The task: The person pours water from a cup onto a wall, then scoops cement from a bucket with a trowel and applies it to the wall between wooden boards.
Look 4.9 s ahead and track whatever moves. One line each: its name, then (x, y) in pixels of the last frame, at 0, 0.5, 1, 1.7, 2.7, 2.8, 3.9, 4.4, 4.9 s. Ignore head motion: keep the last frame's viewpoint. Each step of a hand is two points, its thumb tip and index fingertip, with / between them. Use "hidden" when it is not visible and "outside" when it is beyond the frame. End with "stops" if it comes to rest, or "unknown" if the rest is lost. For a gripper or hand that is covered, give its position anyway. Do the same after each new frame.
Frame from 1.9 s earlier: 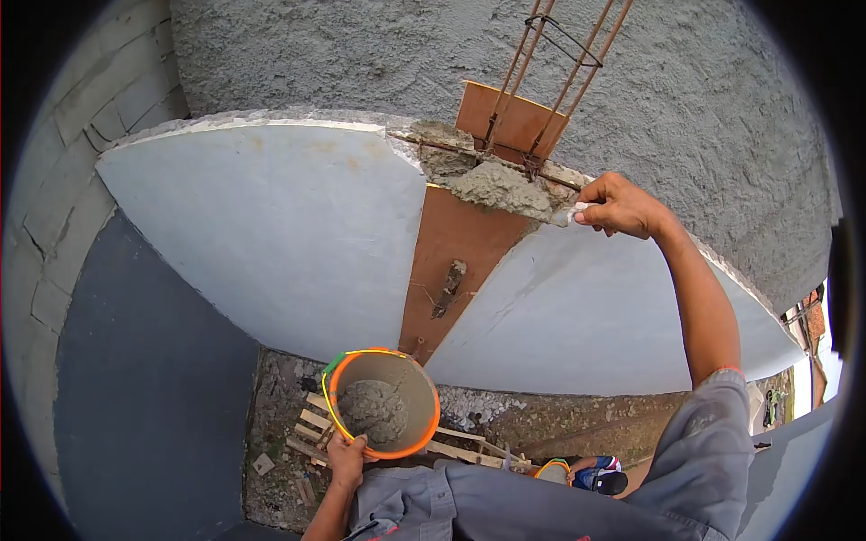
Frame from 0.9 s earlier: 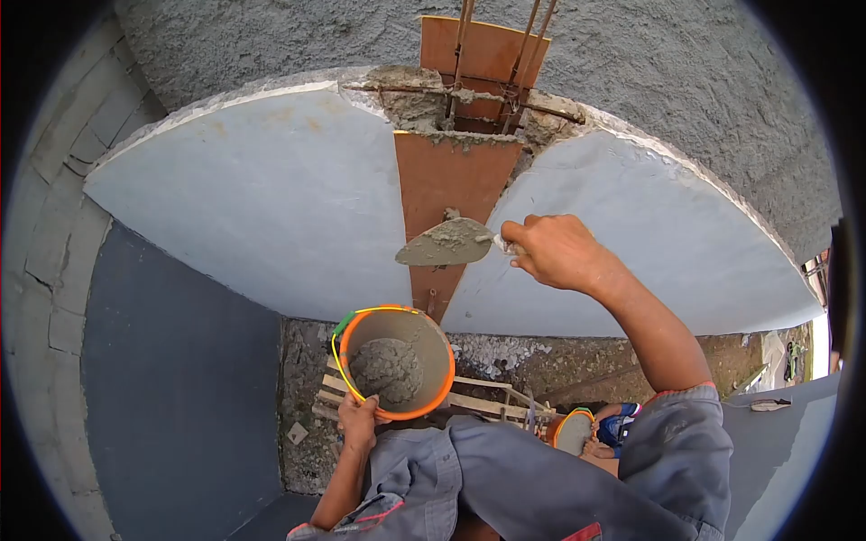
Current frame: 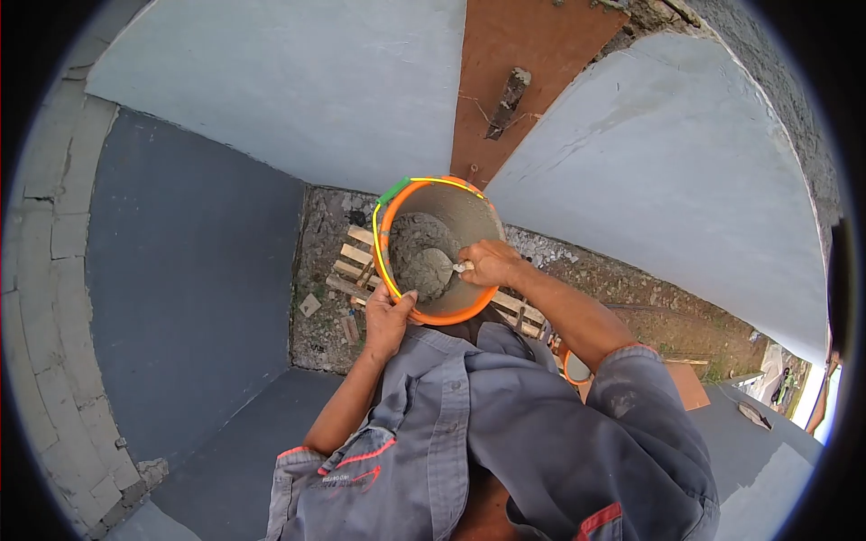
orange bucket with yellow handle and green grip: (440, 250) (435, 250) (442, 247) (439, 246) (510, 249) (503, 247) (442, 252) (455, 245) (522, 244)
metal trowel with wooden handle: (441, 270) (454, 262) (594, 169) (658, 21) (484, 274) (477, 269) outside (622, 67) (528, 232)
left hand: (414, 293)/(410, 289) (406, 292)/(402, 290) (413, 286)/(405, 285) (411, 280)/(403, 283) (497, 235)/(481, 245) (484, 233)/(469, 246) (406, 268)/(402, 267) (416, 254)/(410, 255) (522, 209)/(503, 214)
right hand: (470, 277)/(466, 263) (494, 276)/(491, 259) (676, 210)/(678, 182) (730, 59)/(733, 62) (509, 289)/(509, 272) (501, 283)/(500, 265) (706, 22)/(723, 40) (697, 99)/(699, 95) (557, 244)/(558, 238)

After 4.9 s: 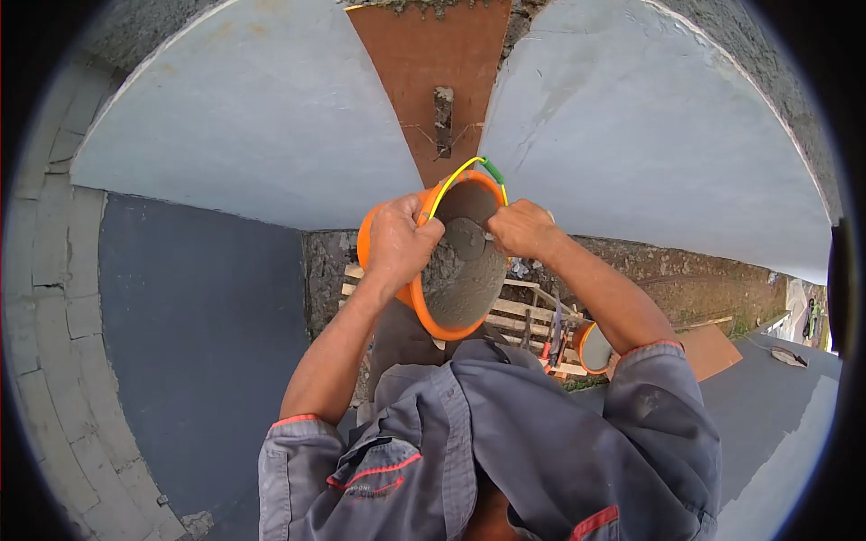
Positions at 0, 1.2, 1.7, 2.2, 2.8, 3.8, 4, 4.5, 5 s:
orange bucket with yellow handle and green grip: (444, 254) (390, 269) (395, 258) (423, 262) (431, 246) (383, 242) (383, 240) (413, 240) (448, 252)
metal trowel with wooden handle: (475, 238) outside (473, 9) (443, 219) (431, 275) outside outside (442, 194) (476, 196)
left hand: (436, 222)/(420, 232) (356, 281)/(344, 291) (359, 268)/(348, 278) (381, 235)/(371, 244) (409, 230)/(390, 248) (344, 253)/(338, 257) (342, 251)/(333, 266) (361, 246)/(347, 260) (414, 223)/(395, 231)
right hand: (506, 242)/(507, 237) outside/(595, 4) (580, 4)/(588, 3) (474, 236)/(476, 231) (458, 290)/(456, 272) outside outside (501, 223)/(499, 205) (487, 233)/(492, 229)

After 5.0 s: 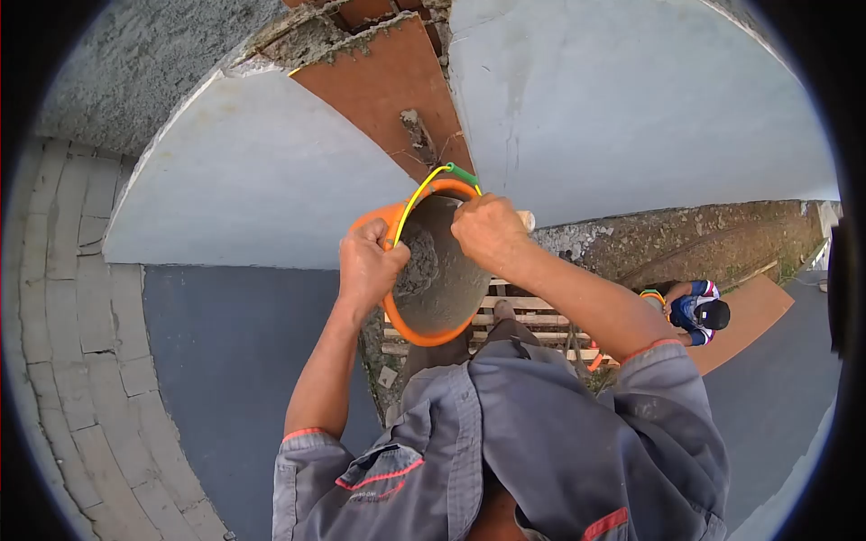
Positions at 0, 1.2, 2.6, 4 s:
orange bucket with yellow handle and green grip: (430, 262) (372, 253) (407, 236) (365, 235)
metal trowel with wooden handle: (452, 204) (352, 10) (439, 249) (371, 193)
left hand: (393, 244)/(377, 254) (337, 267)/(334, 276) (383, 226)/(358, 243) (316, 251)/(301, 268)
right hand: (471, 236)/(476, 231) outside (467, 246)/(471, 237) (423, 212)/(407, 195)

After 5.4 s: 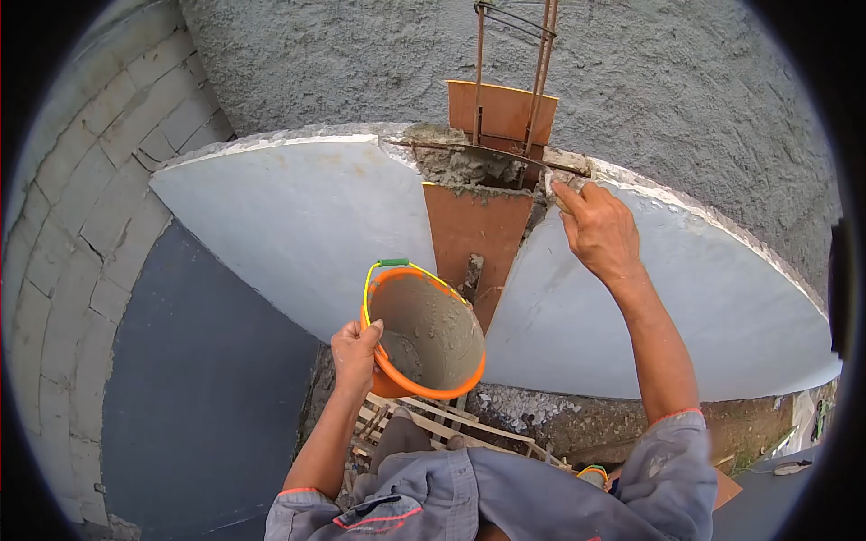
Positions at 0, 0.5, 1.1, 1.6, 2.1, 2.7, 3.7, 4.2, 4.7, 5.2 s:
orange bucket with yellow handle and green grip: (422, 333) (421, 333) (436, 332) (446, 334) (453, 331) (396, 336) (406, 329) (387, 367) (388, 351) (388, 349)
metal trowel with wooden handle: (524, 165) (432, 309) (425, 311) (459, 299) (428, 365) (531, 176) (492, 208) (493, 189) (512, 181) (502, 237)
left hand: (379, 321)/(370, 336) (368, 326)/(353, 330) (386, 314)/(370, 320) (407, 312)/(392, 321) (409, 301)/(393, 319) (351, 319)/(342, 339) (358, 323)/(355, 342) (349, 357)/(342, 375) (352, 342)/(345, 352) (362, 331)/(353, 337)
right hand: (569, 216)/(563, 186) (463, 359)/(449, 334) (463, 364)/(452, 342) (483, 342)/(480, 331) (469, 380)/(454, 372) (583, 247)/(575, 215) (538, 288)/(539, 255) (540, 240)/(532, 208) (581, 221)/(561, 196) (543, 289)/(539, 259)

